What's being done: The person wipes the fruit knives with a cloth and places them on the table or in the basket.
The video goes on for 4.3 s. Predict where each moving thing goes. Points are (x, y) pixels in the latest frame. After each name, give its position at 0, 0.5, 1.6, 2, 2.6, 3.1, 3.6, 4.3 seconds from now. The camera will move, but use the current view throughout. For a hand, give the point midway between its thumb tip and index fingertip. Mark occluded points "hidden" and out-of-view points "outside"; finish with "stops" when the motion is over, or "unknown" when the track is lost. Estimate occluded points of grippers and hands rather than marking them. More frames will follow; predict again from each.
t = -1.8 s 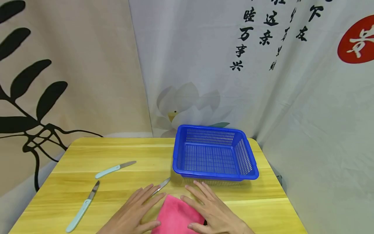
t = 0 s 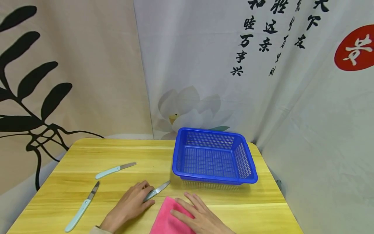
fruit knife with pale blue handle: (154, 192) (152, 194) (148, 187) (149, 186) (151, 182) (158, 173) (158, 180) (155, 184)
pink cloth with black trim: (175, 218) (175, 218) (176, 218) (177, 217) (184, 213) (195, 183) (188, 171) (186, 171)
left hand: (152, 196) (148, 196) (143, 189) (144, 188) (148, 184) (157, 175) (164, 173) (165, 176)
right hand: (172, 225) (168, 227) (159, 231) (160, 225) (169, 209) (192, 179) (180, 174) (177, 174)

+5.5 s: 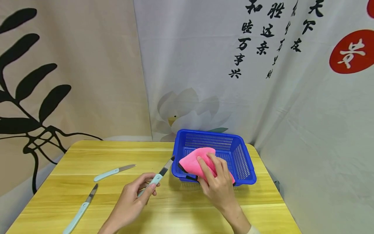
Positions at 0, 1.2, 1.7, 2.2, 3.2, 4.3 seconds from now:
fruit knife with pale blue handle: (157, 178) (152, 187) (163, 183) (152, 188) hidden (157, 190)
pink cloth with black trim: (204, 165) (184, 174) (193, 168) (207, 165) (176, 179) (203, 166)
left hand: (155, 180) (163, 178) (160, 185) (150, 188) (159, 182) (154, 190)
right hand: (196, 165) (175, 177) (185, 170) (199, 165) (168, 183) (196, 166)

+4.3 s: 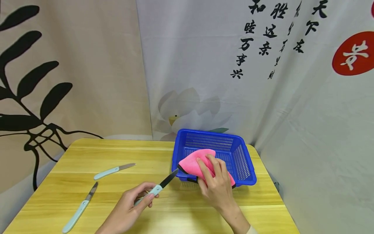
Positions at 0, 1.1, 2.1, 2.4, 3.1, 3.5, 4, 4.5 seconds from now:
fruit knife with pale blue handle: (157, 189) hidden (161, 189) (155, 195) (159, 175) (154, 185) (156, 184) (163, 188)
pink cloth with black trim: (203, 166) (179, 182) (191, 172) (200, 168) (185, 178) (183, 176) (188, 172) (200, 164)
left hand: (154, 190) (159, 182) (157, 190) (152, 195) (157, 177) (163, 178) (165, 180) (159, 190)
right hand: (196, 166) (172, 185) (183, 173) (192, 168) (178, 180) (175, 179) (180, 173) (193, 164)

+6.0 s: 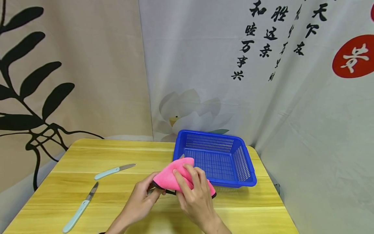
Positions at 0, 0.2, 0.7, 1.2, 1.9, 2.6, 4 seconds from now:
fruit knife with pale blue handle: (156, 185) (155, 188) (160, 188) (150, 177) (152, 176) hidden (149, 183)
pink cloth with black trim: (182, 176) (183, 172) (194, 163) (199, 164) (178, 177) (181, 174) (179, 179)
left hand: (163, 181) (162, 183) (157, 189) (146, 180) (152, 176) (157, 178) (155, 180)
right hand: (174, 178) (175, 172) (186, 163) (193, 164) (171, 179) (170, 176) (169, 182)

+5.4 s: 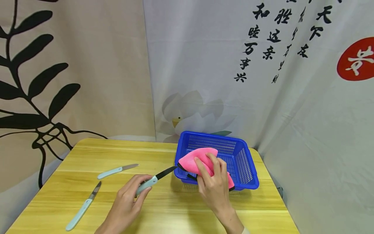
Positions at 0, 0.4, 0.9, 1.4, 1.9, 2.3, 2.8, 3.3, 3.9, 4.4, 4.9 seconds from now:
fruit knife with pale blue handle: (153, 181) (155, 178) (157, 178) (158, 179) (160, 179) (152, 182) (155, 180) (158, 181) (162, 184) (153, 183) (158, 182)
pink cloth with black trim: (204, 166) (193, 171) (181, 181) (185, 178) (192, 172) (202, 168) (187, 177) (183, 180) (195, 177) (206, 172) (187, 180)
left hand: (149, 182) (151, 180) (159, 181) (160, 180) (156, 181) (147, 184) (154, 180) (159, 181) (158, 184) (149, 185) (157, 182)
right hand: (195, 166) (184, 174) (171, 184) (175, 180) (184, 173) (193, 168) (177, 178) (173, 182) (185, 177) (197, 172) (179, 183)

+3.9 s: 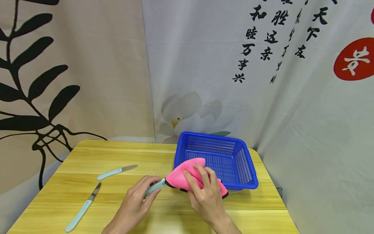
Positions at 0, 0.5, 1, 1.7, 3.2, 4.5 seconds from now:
fruit knife with pale blue handle: (161, 184) (152, 183) (157, 182) hidden (152, 188) (194, 157)
pink cloth with black trim: (194, 177) (205, 172) (186, 181) (180, 183) (207, 179) (226, 198)
left hand: (157, 185) (148, 186) (156, 183) (158, 183) (148, 190) (188, 159)
right hand: (184, 177) (196, 172) (178, 183) (170, 185) (198, 179) (219, 197)

